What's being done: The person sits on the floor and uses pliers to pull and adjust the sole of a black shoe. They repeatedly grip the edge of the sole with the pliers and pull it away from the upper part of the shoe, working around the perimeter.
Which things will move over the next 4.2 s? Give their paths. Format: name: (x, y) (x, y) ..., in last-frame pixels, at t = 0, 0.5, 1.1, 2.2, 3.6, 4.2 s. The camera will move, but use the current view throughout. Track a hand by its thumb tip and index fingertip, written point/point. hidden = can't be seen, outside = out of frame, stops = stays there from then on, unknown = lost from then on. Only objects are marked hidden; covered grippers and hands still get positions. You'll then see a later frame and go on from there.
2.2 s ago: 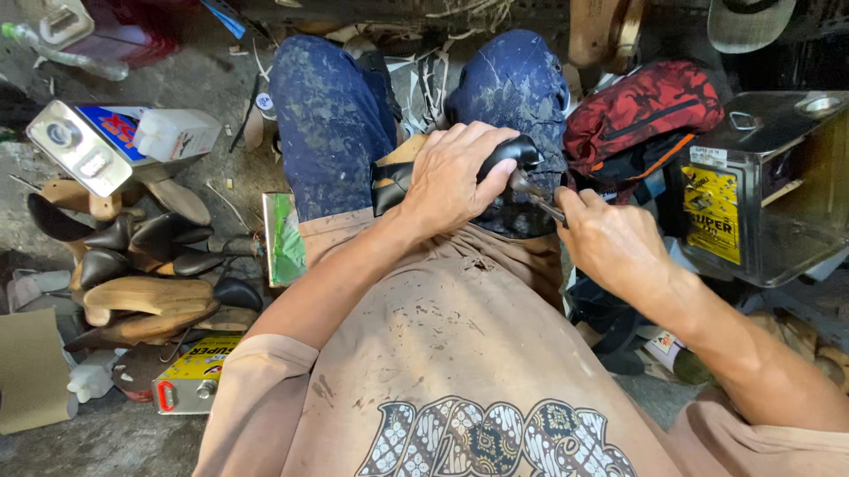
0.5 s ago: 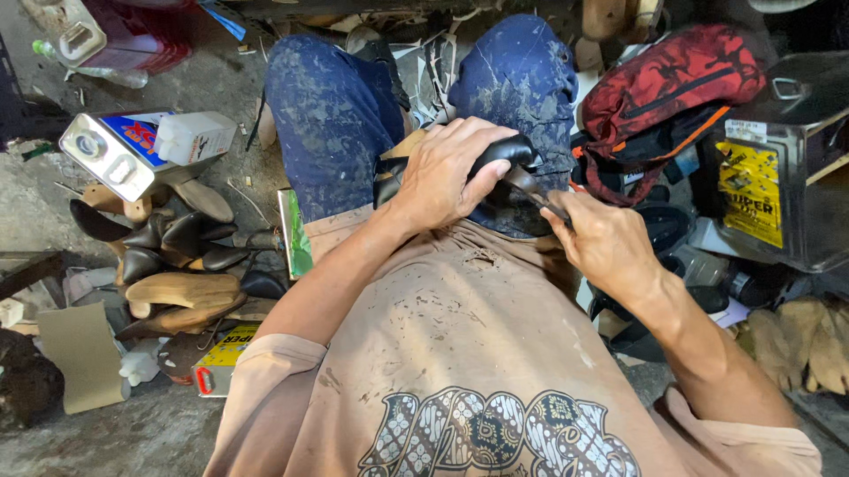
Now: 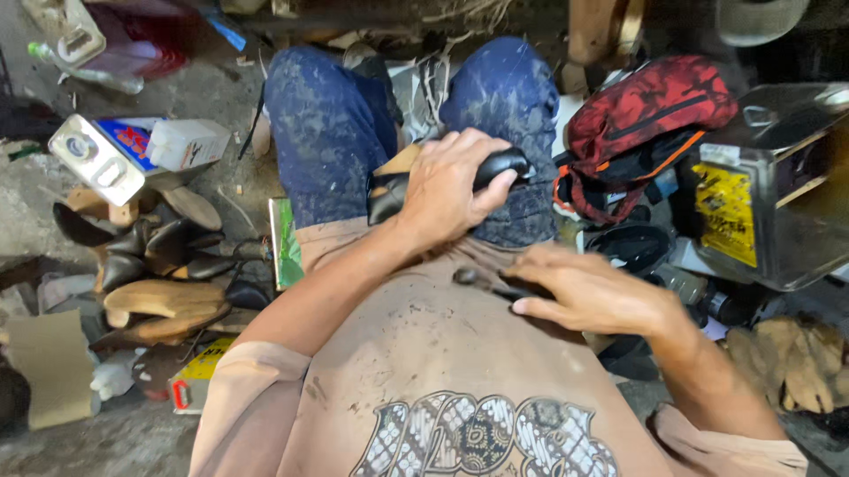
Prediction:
black shoe on wooden last: (448, 179) (441, 179) (442, 183) (461, 152) (456, 151) (410, 161)
black-handled cobbler's pliers: (507, 285) (509, 256) stops
wooden-handled hammer: hidden hidden (647, 164) (572, 187) (572, 187) (614, 172)
left hand: (512, 178)/(510, 148) (508, 171)/(491, 118) (516, 174)/(484, 113) (499, 172)/(493, 94) (495, 163)/(492, 74) (507, 163)/(481, 131)

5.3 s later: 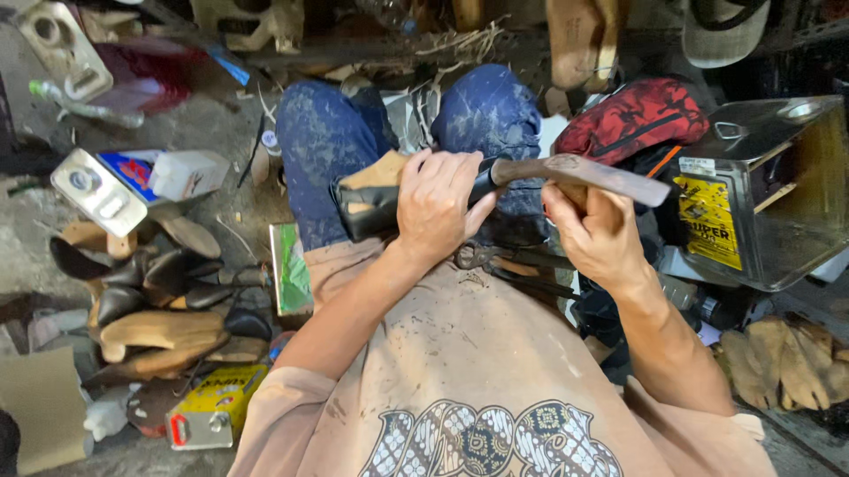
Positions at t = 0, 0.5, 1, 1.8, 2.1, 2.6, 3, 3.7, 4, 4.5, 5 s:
black shoe on wooden last: (414, 195) (445, 181) (447, 151) (423, 157) (384, 158) (399, 149) (402, 149) (412, 162) (431, 151) (438, 181) (430, 171)
black-handled cobbler's pliers: (511, 270) (511, 270) (511, 270) (511, 270) (511, 270) (511, 270) (511, 270) (512, 244) (551, 260) (489, 124) (519, 248)
wooden-handled hammer: (584, 186) (639, 185) (618, 135) (627, 30) outside stops
left hand: (502, 197)/(484, 156) (434, 212)/(418, 181) (444, 188)/(425, 160) (415, 202)/(409, 171) (338, 158)/(407, 107) (362, 133)/(406, 111) (365, 133)/(411, 112) (363, 143)/(428, 116) (459, 193)/(377, 115) (410, 163)/(410, 133) (453, 209)/(413, 101)
right hand: (556, 177)/(568, 213) (606, 179)/(593, 197) (581, 138)/(578, 154) outside (496, 77)/(494, 41) (484, 96)/(486, 78) (485, 98)/(486, 82) (533, 230)/(547, 226) (563, 248)/(551, 243) (452, 164)/(478, 132) (517, 268)/(501, 270)

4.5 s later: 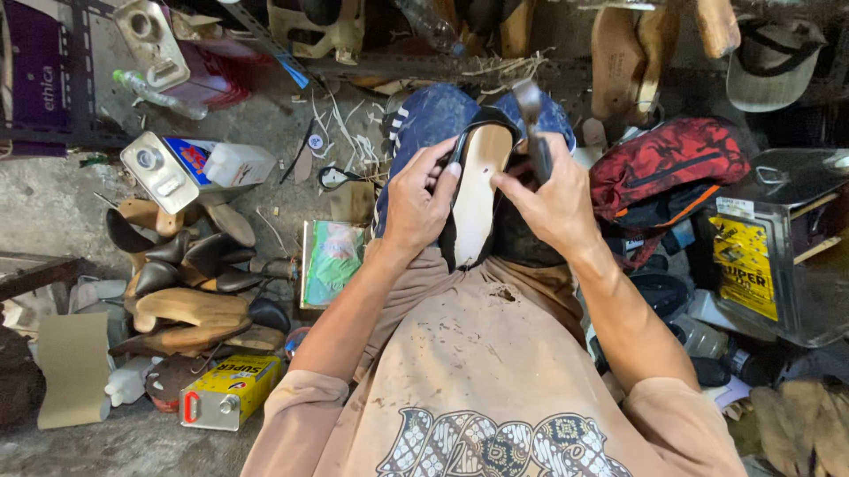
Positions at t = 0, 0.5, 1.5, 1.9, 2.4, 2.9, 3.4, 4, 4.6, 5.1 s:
black shoe on wooden last: (479, 188) (477, 170) (441, 147) (437, 162) (444, 171) (446, 172) (467, 180) (468, 191) (512, 194) (534, 225)
black-handled cobbler's pliers: (536, 135) (554, 253) (532, 266) (587, 252) (564, 222) (567, 221) (545, 235) (570, 242) (548, 274) (584, 304)
left hand: (455, 168)/(459, 141) (494, 208)/(470, 104) (473, 179)/(433, 85) (364, 91)/(395, 33) (413, 150)/(450, 129) (417, 150)/(453, 133) (444, 173)/(421, 131) (476, 170)/(465, 118) (509, 192)/(523, 155) (535, 234)/(544, 195)
right hand: (494, 174)/(522, 146) (548, 276)/(532, 277) (527, 291)/(543, 297) (582, 238)/(565, 232) (548, 215)/(540, 214) (550, 215)/(540, 215) (528, 235)/(519, 235) (554, 250)/(543, 258) (547, 284)/(512, 279) (574, 301)/(559, 315)

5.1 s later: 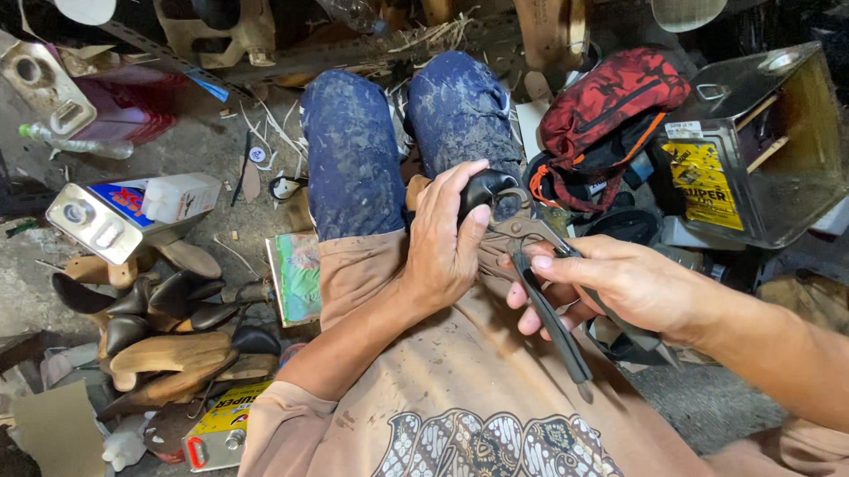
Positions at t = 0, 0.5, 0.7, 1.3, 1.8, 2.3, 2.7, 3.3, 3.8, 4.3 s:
black shoe on wooden last: (478, 199) (439, 185) (447, 180) (416, 171) (417, 165) (414, 174) (411, 175) (409, 181) (410, 176) (407, 172)
black-handled cobbler's pliers: (547, 265) (501, 239) (513, 234) (511, 251) stops
red-handled scissors: hidden hidden hidden outside outside (581, 154) (583, 146) (574, 131) (564, 131) (545, 130)
left hand: (480, 208)/(481, 165) (447, 197)/(439, 145) (455, 189)/(442, 137) (458, 177)/(418, 109) (460, 167)/(422, 108) (469, 168)/(436, 108) (463, 167)/(432, 108) (464, 180)/(419, 112) (466, 175)/(428, 111) (464, 173)/(426, 107)
right hand: (534, 265)/(524, 283) (482, 265)/(484, 292) (504, 263)/(506, 296) outside outside (531, 164)/(510, 147) (536, 155)/(511, 140) (535, 147)/(496, 132) (531, 140)/(509, 136) (515, 143)/(499, 133)

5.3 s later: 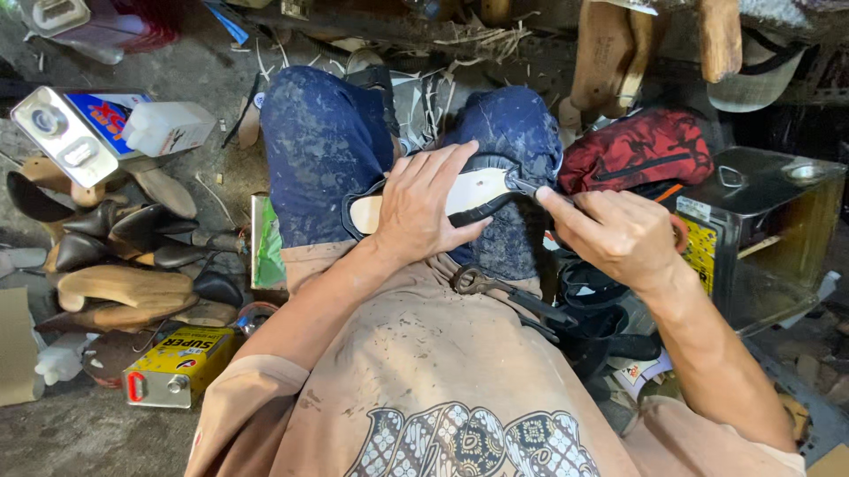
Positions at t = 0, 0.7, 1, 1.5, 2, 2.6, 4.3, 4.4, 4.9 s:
black shoe on wooden last: (435, 200) (436, 199) (438, 199) (438, 200) (437, 200) (439, 198) (448, 189) (447, 197) (443, 200)
black-handled cobbler's pliers: (508, 297) (508, 297) (508, 297) (508, 297) (508, 297) (508, 297) (508, 297) (508, 297) (528, 297)
red-handled scissors: (597, 212) (602, 219) (587, 218) (594, 214) (607, 216) (580, 220) hidden outside outside
left hand: (488, 218)/(477, 144) (488, 218)/(477, 145) (488, 213)/(475, 144) (489, 219)/(478, 145) (491, 218)/(475, 147) (491, 214)/(478, 145) (461, 140)/(465, 96) (461, 144)/(468, 105) (466, 126)/(465, 112)

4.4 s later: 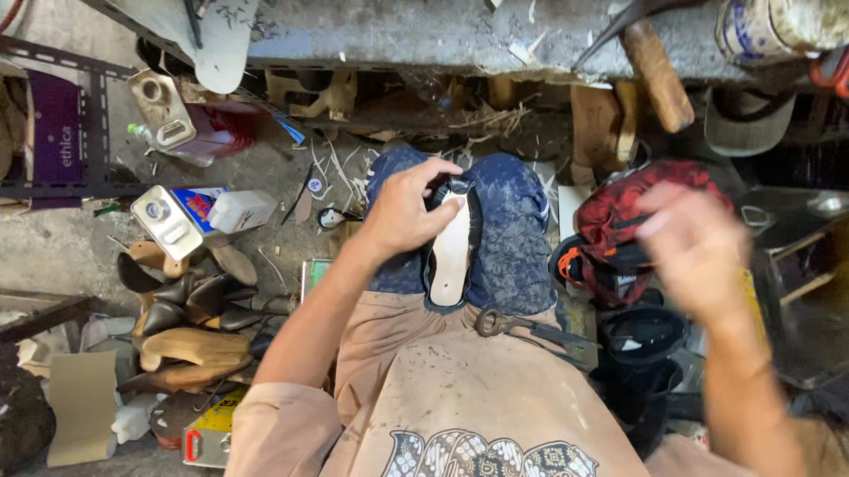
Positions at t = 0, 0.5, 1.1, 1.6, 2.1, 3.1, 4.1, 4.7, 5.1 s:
black shoe on wooden last: (451, 244) (448, 246) (444, 242) (446, 234) (440, 237) (439, 242) (353, 272) (388, 277) (396, 284)
black-handled cobbler's pliers: (531, 333) (543, 335) (545, 288) (542, 282) (538, 279) (477, 149) (477, 305) (461, 377) (491, 383)
left hand: (458, 199)/(461, 169) (460, 185)/(459, 175) (452, 188)/(450, 181) (451, 169)/(444, 169) (441, 183)/(449, 182) (434, 182)/(436, 188) (380, 272)/(352, 236) (418, 312)/(400, 272) (415, 339)/(425, 295)
right hand: (659, 214)/(654, 205) (551, 344)/(550, 325) (536, 308)/(512, 295) (530, 302)/(511, 296) (527, 296)/(509, 295) (450, 193)/(471, 170) (469, 320)/(470, 337) (472, 412)/(429, 367) (494, 413)/(490, 430)

